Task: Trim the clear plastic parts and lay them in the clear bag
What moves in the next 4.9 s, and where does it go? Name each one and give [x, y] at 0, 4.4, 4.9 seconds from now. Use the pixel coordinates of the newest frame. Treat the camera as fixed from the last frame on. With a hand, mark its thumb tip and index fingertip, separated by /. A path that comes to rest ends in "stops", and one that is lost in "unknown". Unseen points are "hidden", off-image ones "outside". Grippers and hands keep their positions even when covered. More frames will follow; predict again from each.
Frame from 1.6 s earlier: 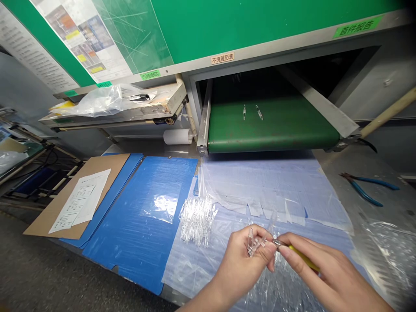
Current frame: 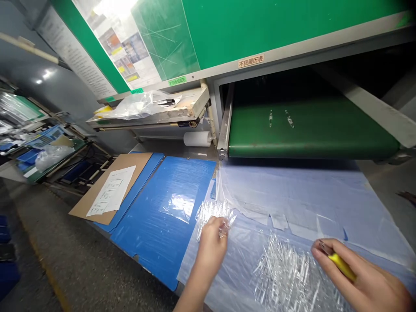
small bunch of clear plastic parts: [224, 227] [283, 268] [244, 240]
left hand: [226, 226]/[232, 228] [312, 274]/[307, 285] [252, 236]/[255, 241]

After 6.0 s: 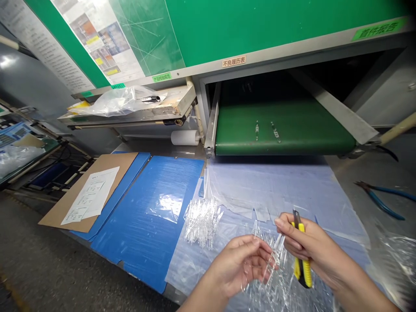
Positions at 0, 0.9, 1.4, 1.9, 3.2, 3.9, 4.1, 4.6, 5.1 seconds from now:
yellow utility knife: [301, 250] [300, 266] [298, 265] [330, 240] [285, 249] [296, 266] [294, 266] [294, 264] [318, 247]
small bunch of clear plastic parts: [268, 263] [253, 248] [251, 250] [249, 252] [262, 267] [262, 253] [262, 254] [262, 254] hidden
left hand: [261, 238]/[270, 253] [274, 253]/[273, 256] [273, 252]/[272, 260] [270, 255]/[270, 264] [270, 240]/[291, 266] [274, 256]/[276, 262] [275, 258]/[275, 266] [273, 256]/[274, 268] [280, 263]/[280, 273]
right hand: [275, 217]/[290, 235] [281, 263]/[279, 276] [276, 258]/[276, 269] [303, 239]/[306, 236] [257, 220]/[265, 237] [276, 260]/[279, 277] [274, 262]/[275, 277] [274, 263]/[271, 272] [295, 243]/[293, 241]

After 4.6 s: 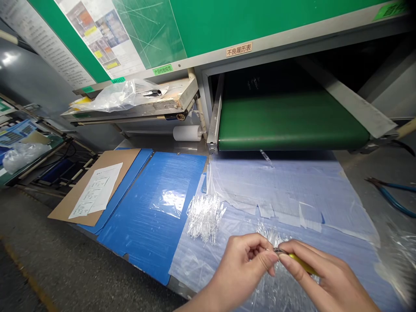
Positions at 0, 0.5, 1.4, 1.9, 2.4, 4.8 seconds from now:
yellow utility knife: [300, 262] [325, 245] [321, 224] [287, 190] [356, 267] [359, 250]
small bunch of clear plastic parts: [266, 251] hidden hidden hidden [277, 219] [277, 245]
slender clear plastic part: [284, 129] [284, 129] [284, 129] [284, 129] [325, 202] hidden
left hand: [278, 254]/[279, 266] [286, 261]/[285, 271] [264, 166]/[262, 160] [269, 165]/[267, 159] [321, 224]/[316, 225] [319, 266]/[321, 268]
right hand: [278, 260]/[276, 269] [302, 240]/[299, 239] [309, 218]/[305, 222] [281, 190]/[285, 192] [311, 241]/[326, 264] [311, 244]/[319, 230]

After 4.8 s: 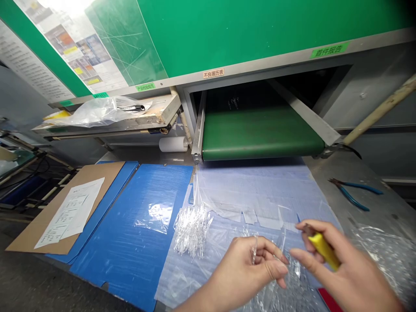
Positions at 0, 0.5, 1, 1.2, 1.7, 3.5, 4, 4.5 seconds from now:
yellow utility knife: [322, 247] [299, 249] [277, 252] [291, 254] [299, 258] hidden hidden [324, 249]
small bunch of clear plastic parts: [255, 252] [219, 234] [240, 256] [249, 261] [279, 276] [263, 254] [265, 254] [270, 261]
left hand: [289, 268]/[291, 269] [225, 236]/[228, 232] [254, 261]/[253, 267] [294, 293]/[299, 311] [276, 264]/[289, 283] [280, 261]/[277, 266] [275, 259]/[274, 269] [279, 274]/[279, 283]

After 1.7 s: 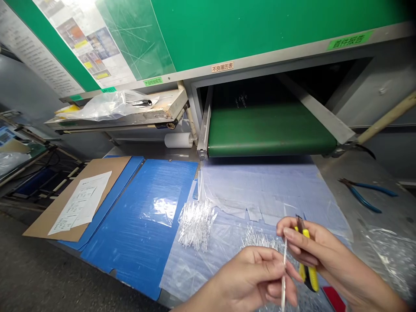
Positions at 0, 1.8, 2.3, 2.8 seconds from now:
yellow utility knife: [306, 254] hidden hidden [331, 247]
small bunch of clear plastic parts: [284, 270] [269, 248] [271, 248] [275, 256]
left hand: [282, 259]/[294, 277] [286, 255]/[283, 260] [281, 254]/[280, 263] [284, 269]/[284, 277]

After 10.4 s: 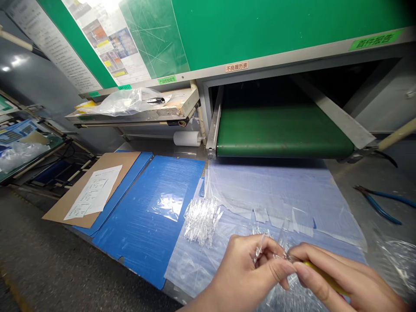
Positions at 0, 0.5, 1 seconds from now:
small bunch of clear plastic parts: [261, 250] [260, 252] [269, 262]
left hand: [295, 265]/[290, 271] [293, 261]/[288, 276] [294, 272]/[297, 289]

